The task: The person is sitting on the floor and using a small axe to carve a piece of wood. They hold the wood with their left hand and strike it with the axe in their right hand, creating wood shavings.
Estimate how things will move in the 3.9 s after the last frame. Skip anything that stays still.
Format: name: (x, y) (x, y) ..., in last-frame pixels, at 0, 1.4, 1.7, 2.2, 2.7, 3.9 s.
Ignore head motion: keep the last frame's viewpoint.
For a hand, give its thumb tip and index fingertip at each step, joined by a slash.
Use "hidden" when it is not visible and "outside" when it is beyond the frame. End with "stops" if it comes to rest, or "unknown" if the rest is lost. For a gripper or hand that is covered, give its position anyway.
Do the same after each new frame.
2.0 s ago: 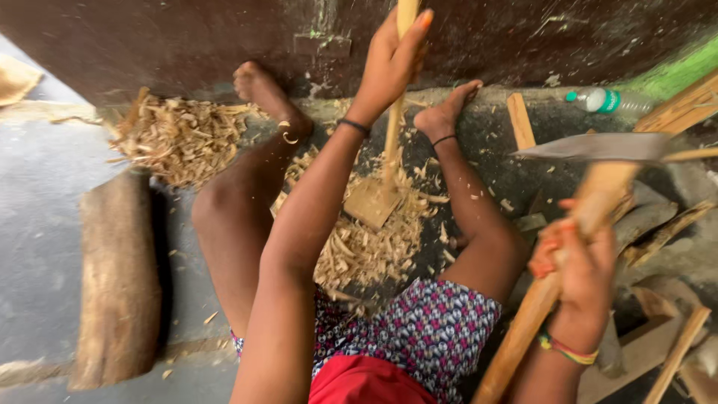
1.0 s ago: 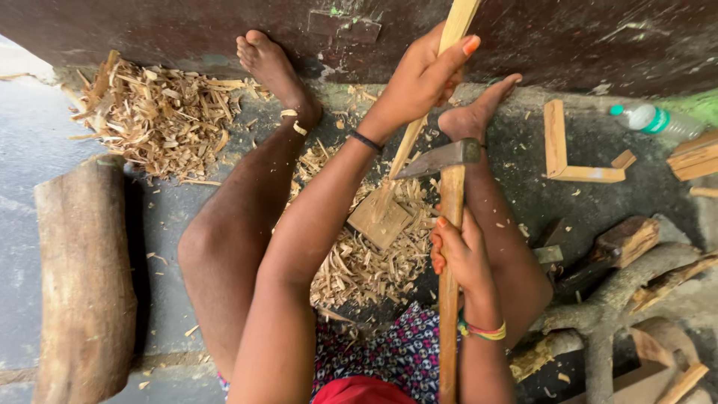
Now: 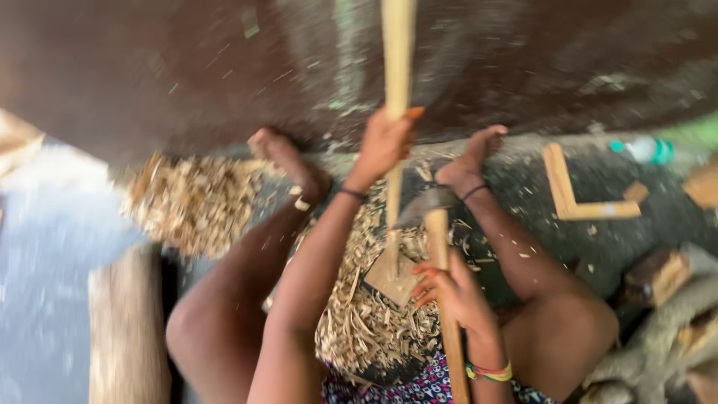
small axe with wooden handle: (440, 264) (452, 262) (481, 257) (452, 267) (500, 249) (447, 265)
long pale wooden stick: (396, 129) (445, 140) (447, 138) (444, 147) (446, 141) (437, 144)
left hand: (411, 115)/(421, 112) (479, 104)/(479, 106) (477, 108)/(478, 111) (477, 107)/(483, 106) (475, 109)/(482, 110) (464, 113)/(458, 123)
right hand: (435, 271)/(431, 247) (446, 266)/(457, 226) (471, 258)/(493, 218) (442, 269)/(454, 231) (491, 258)/(526, 210) (436, 265)/(449, 225)

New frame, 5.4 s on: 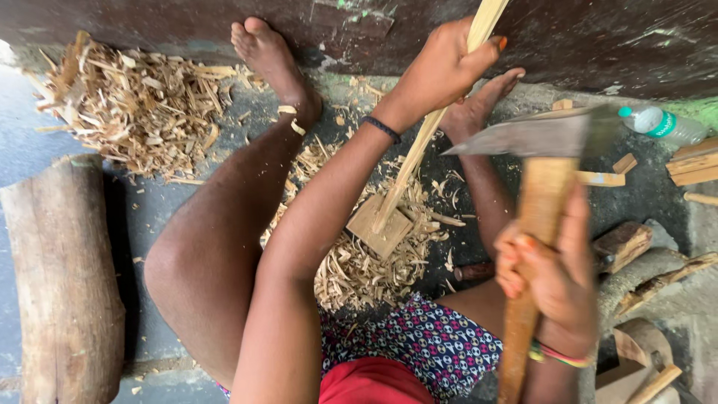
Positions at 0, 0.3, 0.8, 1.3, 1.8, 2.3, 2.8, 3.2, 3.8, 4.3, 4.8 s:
small axe with wooden handle: (538, 224) (463, 230) (447, 214) (531, 203) (462, 206) (556, 215) (496, 227) (450, 241) (444, 242) (446, 269) (456, 260)
long pale wooden stick: (447, 95) (463, 99) (440, 77) (450, 77) (468, 73) (453, 82) (463, 89) (457, 99) (459, 97) (493, 147) (477, 138)
left hand: (494, 44)/(488, 49) (513, 60)/(503, 60) (486, 24)/(478, 37) (505, 26)/(490, 38) (528, 31)/(512, 36) (499, 42)/(491, 51) (505, 58)/(503, 62) (497, 60)/(500, 61) (501, 63)/(506, 69) (548, 124)/(547, 114) (520, 105)/(523, 97)
right hand: (516, 235)/(560, 172) (453, 225)/(467, 182) (436, 219)/(452, 167) (515, 208)/(562, 146) (450, 221)/(468, 170) (532, 227)/(548, 187) (488, 230)/(515, 173) (440, 241)/(454, 195) (433, 243)/(452, 194) (436, 273)/(453, 224) (446, 263)/(469, 214)

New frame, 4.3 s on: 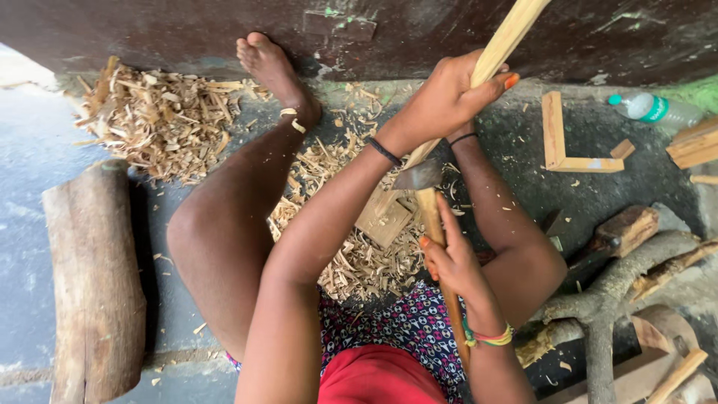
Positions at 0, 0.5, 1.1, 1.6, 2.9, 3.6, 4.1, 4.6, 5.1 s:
small axe with wooden handle: (435, 238) (442, 225) (552, 229) (469, 216) (434, 226) (483, 219) (499, 206) (430, 216) (489, 212)
long pale wooden stick: (460, 110) (445, 104) (439, 97) (440, 83) (438, 87) (437, 87) (417, 79) (420, 80) (439, 77)
left hand: (502, 82)/(503, 76) (476, 68)/(480, 63) (484, 63)/(472, 70) (480, 59)/(484, 58) (471, 66)/(477, 62) (469, 63)/(474, 60) (449, 43)/(441, 54) (451, 48)/(441, 61) (469, 55)/(472, 56)
right hand: (426, 242)/(439, 195) (432, 228)/(451, 181) (540, 242)/(600, 195) (457, 220)/(482, 175) (426, 236)/(436, 200) (469, 221)/(466, 214) (486, 212)/(530, 164) (419, 228)/(434, 185) (477, 214)/(513, 171)

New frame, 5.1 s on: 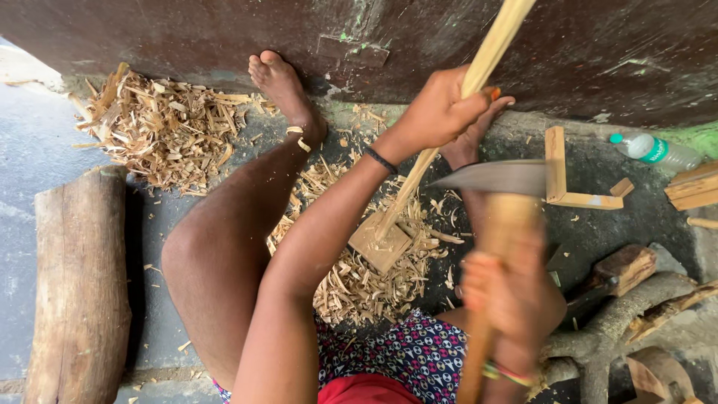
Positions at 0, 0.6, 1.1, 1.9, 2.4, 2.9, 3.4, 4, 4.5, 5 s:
small axe with wooden handle: (497, 252) (567, 258) (443, 245) (468, 243) (430, 251) (555, 254) (477, 244) (436, 242) (466, 248) (538, 252)
long pale wooden stick: (454, 114) (438, 109) (433, 111) (443, 107) (430, 107) (435, 113) (443, 106) (433, 96) (443, 112) (439, 110)
left hand: (486, 97)/(488, 97) (472, 79)/(464, 87) (467, 78)/(459, 86) (475, 83)/(469, 89) (462, 74)/(454, 83) (474, 78)/(470, 82) (477, 78)/(470, 84) (464, 59)/(458, 72) (482, 79)/(475, 82) (473, 80)/(466, 86)
right hand: (485, 253)/(523, 212) (545, 268)/(607, 223) (435, 244)/(457, 200) (457, 246)/(492, 199) (422, 251)/(439, 207) (532, 264)/(585, 224) (462, 250)/(499, 206) (424, 252)/(440, 209) (456, 253)/(469, 227) (521, 267)/(582, 224)

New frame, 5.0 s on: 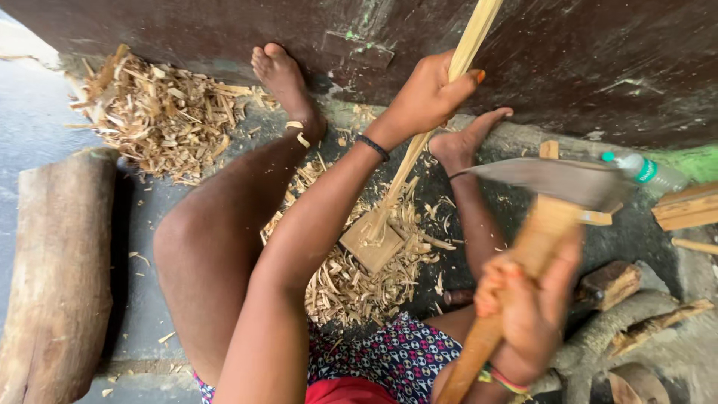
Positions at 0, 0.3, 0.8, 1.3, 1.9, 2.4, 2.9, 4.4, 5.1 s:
small axe with wooden handle: (531, 252) (420, 253) (531, 247) (432, 242) (418, 254) (493, 263) (448, 258) (568, 290) (568, 285)
long pale wooden stick: (440, 107) (439, 104) (434, 103) (436, 96) (426, 95) (432, 106) (419, 102) (443, 125) (460, 131)
left hand: (476, 77)/(469, 83) (482, 80)/(484, 75) (469, 74)/(467, 78) (472, 67)/(470, 72) (461, 64)/(449, 70) (466, 78)/(459, 87) (449, 71)/(450, 73) (477, 108)/(474, 112) (496, 119)/(495, 117)
right hand: (513, 266)/(575, 227) (412, 255)/(429, 212) (505, 260)/(561, 215) (425, 243)/(451, 199) (408, 261)/(421, 217) (478, 268)/(524, 226) (440, 263)/(463, 222) (539, 304)/(598, 253) (536, 300)/(607, 246)

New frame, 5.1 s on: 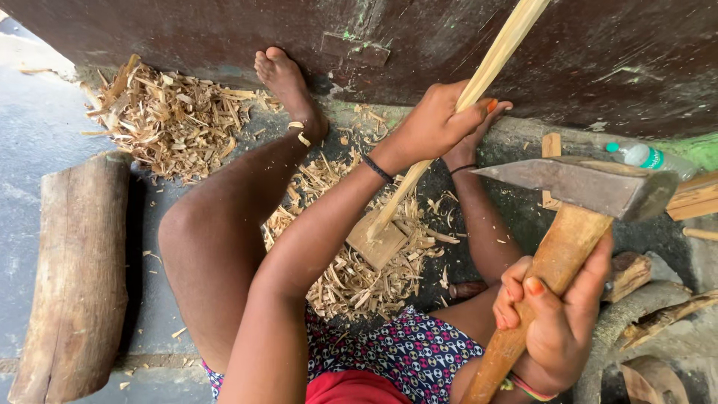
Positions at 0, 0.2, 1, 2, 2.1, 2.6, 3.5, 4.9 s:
small axe with wooden handle: (558, 260) (434, 250) (413, 255) (435, 239) (517, 243) (437, 238) (492, 247) (435, 244)
long pale wooden stick: (451, 121) (450, 118) (427, 107) (432, 105) (435, 111) (432, 105) (439, 115) (428, 117)
left hand: (484, 107)/(484, 106) (474, 104)/(482, 99) (456, 81)/(448, 92) (461, 86)/(457, 91) (464, 92)/(460, 93) (461, 83)/(453, 91) (469, 94)/(471, 91) (454, 93)/(451, 98)
right hand: (527, 276)/(594, 222) (423, 252)/(446, 209) (409, 261)/(423, 215) (429, 249)/(452, 204) (498, 256)/(543, 208) (426, 240)/(448, 193) (474, 256)/(525, 207) (426, 248)/(451, 199)

